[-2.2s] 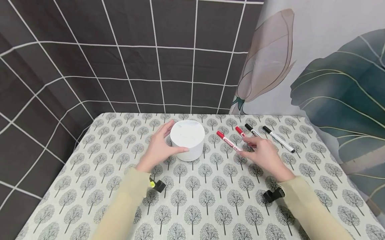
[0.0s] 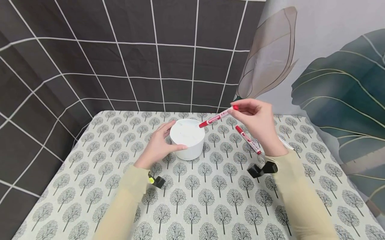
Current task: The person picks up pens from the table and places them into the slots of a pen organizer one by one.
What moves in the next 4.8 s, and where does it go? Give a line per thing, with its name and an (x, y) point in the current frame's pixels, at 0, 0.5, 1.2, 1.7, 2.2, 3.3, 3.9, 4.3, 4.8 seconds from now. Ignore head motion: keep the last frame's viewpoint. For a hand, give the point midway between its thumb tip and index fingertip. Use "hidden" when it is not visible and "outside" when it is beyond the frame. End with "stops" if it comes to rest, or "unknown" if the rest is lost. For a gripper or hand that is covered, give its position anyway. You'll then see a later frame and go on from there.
red marker: (217, 117) (202, 125) (200, 128) stops
red marker: (248, 140) (248, 140) (248, 140) (248, 140) (248, 140) (248, 138) (249, 124) (246, 117) (225, 121)
right hand: (233, 108) (209, 114) (230, 105) (253, 120) (259, 141) (261, 147) (264, 133) (265, 121) (243, 116)

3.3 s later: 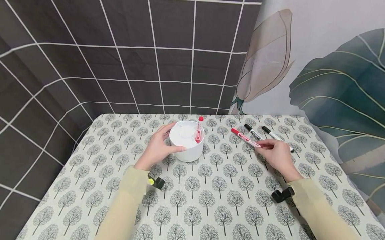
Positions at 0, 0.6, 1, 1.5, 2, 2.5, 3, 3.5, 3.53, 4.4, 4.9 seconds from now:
red marker: (246, 139) (246, 125) (243, 118) (223, 121) (207, 130) (181, 119) stops
right hand: (260, 148) (263, 133) (264, 121) (241, 117) (218, 121) (212, 124) (227, 124) (263, 125) (265, 126) (269, 142) (270, 143)

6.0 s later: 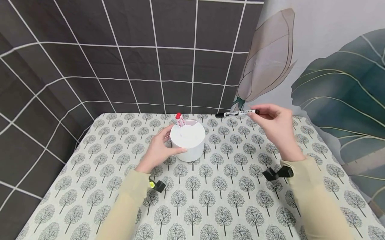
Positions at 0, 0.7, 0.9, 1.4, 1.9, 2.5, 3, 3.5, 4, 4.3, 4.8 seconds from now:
black marker with printed label: (237, 113) (207, 120) (204, 124) (202, 129) (202, 136) stops
white marker with black cap: (273, 135) (273, 135) (273, 135) (273, 135) (273, 135) (273, 135) (273, 135) (273, 135) (280, 137) (281, 134) (273, 123)
right hand: (253, 111) (217, 111) (211, 115) (208, 116) (230, 113) (266, 117) (284, 126) (289, 139) (290, 146) (292, 142) (285, 127)

